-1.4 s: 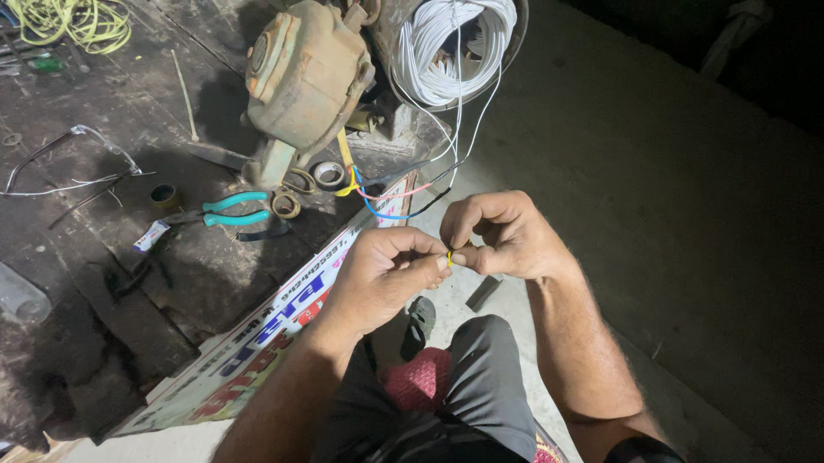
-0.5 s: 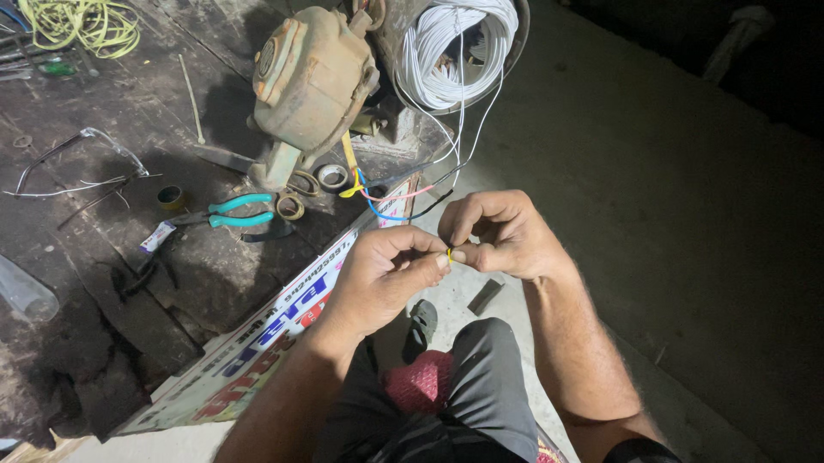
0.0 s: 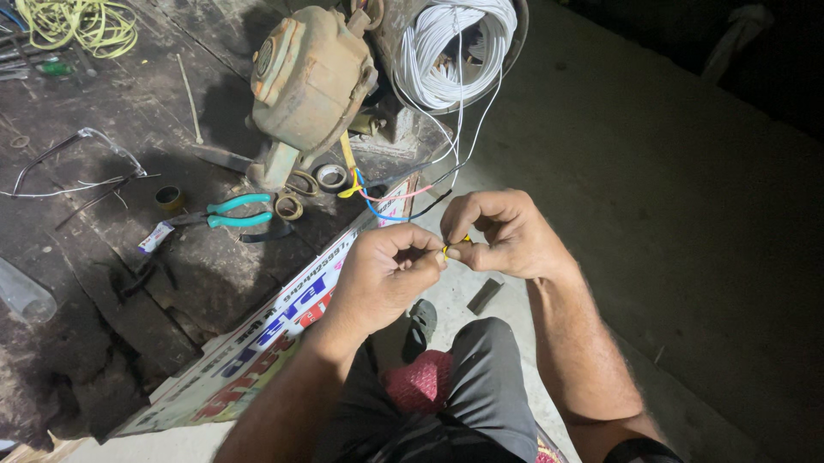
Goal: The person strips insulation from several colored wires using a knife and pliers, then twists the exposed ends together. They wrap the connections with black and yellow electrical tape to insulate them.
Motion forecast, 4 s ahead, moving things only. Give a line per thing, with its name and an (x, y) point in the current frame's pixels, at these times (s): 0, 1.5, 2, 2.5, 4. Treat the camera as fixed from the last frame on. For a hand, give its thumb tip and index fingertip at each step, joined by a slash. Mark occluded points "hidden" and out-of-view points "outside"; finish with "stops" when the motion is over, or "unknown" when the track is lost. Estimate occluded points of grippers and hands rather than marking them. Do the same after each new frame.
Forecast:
yellow tape strip: (445, 252) (459, 250) (458, 250) (457, 248) (440, 224)
left hand: (441, 258)/(442, 259) (449, 253)/(457, 251) (450, 252)/(455, 252) (451, 252)/(455, 249) (434, 231)/(435, 228)
right hand: (453, 257)/(460, 245) (466, 250)/(468, 233) (466, 250)/(465, 232) (465, 247)/(464, 230) (442, 233)/(439, 220)

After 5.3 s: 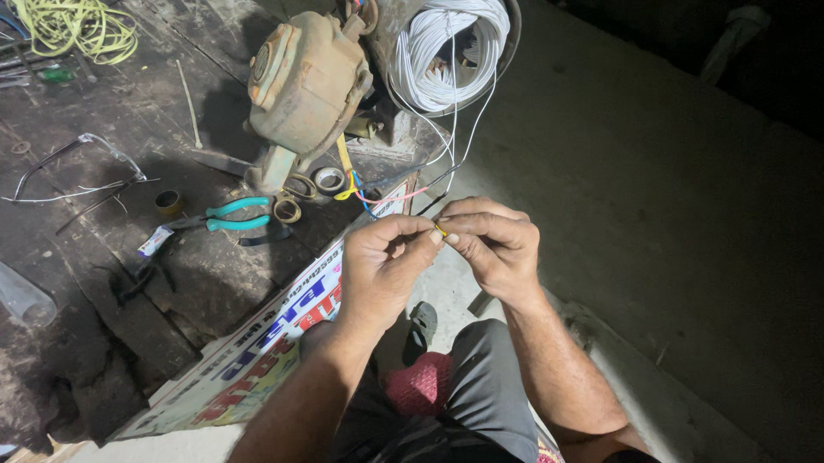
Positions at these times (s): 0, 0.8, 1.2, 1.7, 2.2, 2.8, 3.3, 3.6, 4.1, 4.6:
black tape strip: hidden hidden hidden hidden hidden hidden hidden hidden (429, 245) (377, 232)
left hand: (437, 237)/(439, 233) (436, 238)/(437, 236) (435, 239)/(438, 236) (430, 245)/(427, 236) (431, 242)/(424, 238) (432, 240)/(425, 236) (433, 242)/(428, 246) (434, 249)/(427, 247) (435, 256)/(423, 223) (343, 236)/(350, 226)
right hand: (444, 236)/(443, 226) (443, 239)/(442, 229) (442, 237)/(442, 228) (444, 244)/(438, 232) (446, 247)/(439, 235) (449, 245)/(443, 240) (447, 242)/(445, 243) (452, 239)/(445, 244) (438, 239)/(434, 239) (464, 228)/(460, 230)

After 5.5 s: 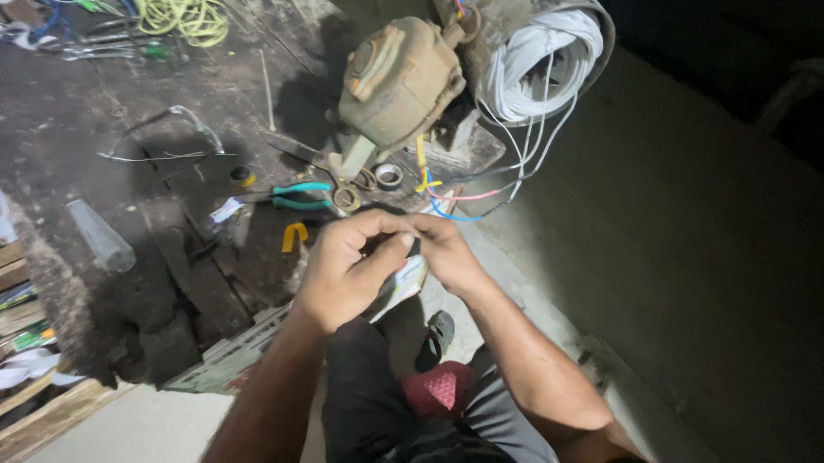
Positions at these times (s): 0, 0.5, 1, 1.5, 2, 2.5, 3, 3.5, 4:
black tape strip: (415, 244) (446, 234) (476, 224) (503, 215) (455, 224) (454, 227) (454, 230) (453, 233) (476, 222)
blue wire spliced to white wire: (457, 219) (457, 219) (507, 213) (490, 216) (456, 222) (458, 222) (457, 221) (453, 229) (463, 218)
left hand: (405, 240)/(413, 235) (473, 274)/(476, 256) (485, 197)/(526, 137) (475, 241)/(487, 184) (452, 233)/(459, 204) (453, 229)/(459, 211) (454, 229)/(457, 208) (455, 231)/(453, 219) (452, 230)/(451, 222)
right hand: (400, 239)/(393, 225) (472, 273)/(467, 268) (510, 216)/(515, 209) (507, 221)/(504, 219) (456, 226)/(447, 224) (460, 229)/(451, 225) (458, 227)/(448, 224) (462, 242)/(452, 242) (498, 233)/(486, 231)

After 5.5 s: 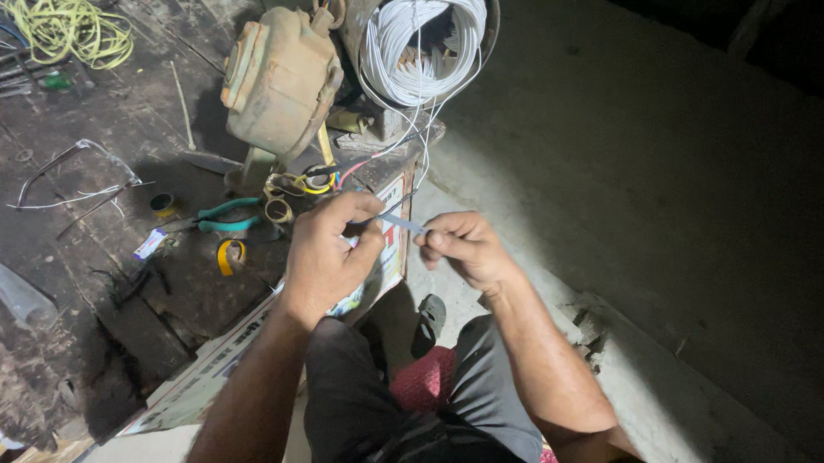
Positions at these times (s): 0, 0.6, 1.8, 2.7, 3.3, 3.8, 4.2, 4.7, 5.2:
black tape strip: (403, 224) (376, 187) (407, 202) (386, 222) (383, 217) (408, 213) (378, 189) (385, 216) (405, 225)
blue wire spliced to white wire: (368, 220) (333, 192) (373, 224) (362, 222) (362, 216) (362, 222) (331, 195) (357, 218) (358, 221)
right hand: (433, 238)/(421, 241) (374, 167)/(385, 195) (422, 210)/(420, 219) (389, 236)/(378, 229) (393, 234)/(379, 190) (433, 222)/(425, 228) (365, 168)/(383, 188) (401, 227)/(383, 201) (418, 255)/(416, 248)

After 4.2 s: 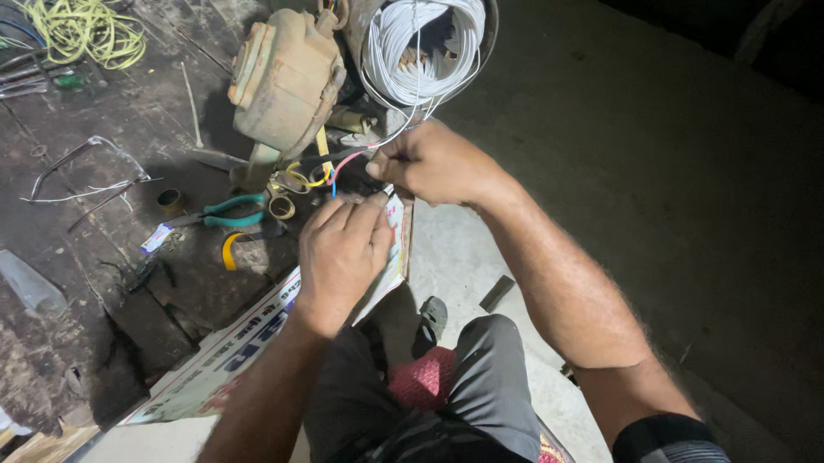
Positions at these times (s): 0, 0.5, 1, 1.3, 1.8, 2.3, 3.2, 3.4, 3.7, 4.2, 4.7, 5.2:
black tape strip: (381, 185) (388, 213) (407, 221) (385, 201) (411, 166) (405, 224) (394, 221) (387, 214) (401, 214) (396, 179) (405, 174) (393, 202)
blue wire spliced to white wire: (335, 190) (360, 214) (361, 217) (372, 208) (369, 217) (365, 222) (360, 214) (360, 213) (358, 216) (338, 187) (369, 210) (362, 211)
right hand: (368, 165)/(386, 185) (403, 224)/(386, 198) (419, 251)/(417, 245) (393, 205)/(400, 203) (418, 154)/(421, 179) (414, 243)/(402, 248) (423, 163)/(428, 191) (399, 226)/(388, 191) (414, 229)/(401, 236) (408, 174)/(431, 201) (423, 152)/(416, 177) (402, 211)/(388, 211)

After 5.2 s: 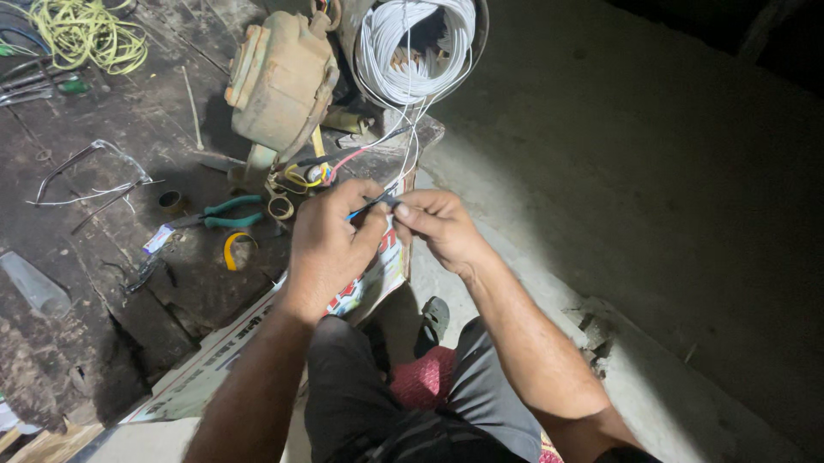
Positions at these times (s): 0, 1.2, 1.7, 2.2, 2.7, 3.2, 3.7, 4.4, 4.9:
black tape strip: (391, 203) (403, 179) (406, 203) (382, 175) (394, 197) (409, 183) (408, 193) (414, 199) (383, 180)
blue wire spliced to white wire: (359, 212) (376, 206) (365, 211) (329, 181) (363, 207) (383, 207) (370, 205) (363, 211) (333, 189)
left hand: (381, 207)/(379, 195) (390, 203)/(387, 187) (381, 206)/(379, 191) (384, 199)/(381, 185) (388, 204)/(390, 183) (393, 203)/(385, 201) (389, 196)/(385, 184) (385, 200)/(378, 190) (391, 199)/(385, 197)
right hand: (400, 212)/(387, 212) (412, 168)/(404, 159) (428, 215)/(422, 226) (374, 157)/(389, 167) (401, 207)/(389, 194) (423, 188)/(425, 200) (420, 159)/(419, 171) (433, 218)/(428, 220) (377, 165)/(393, 164)

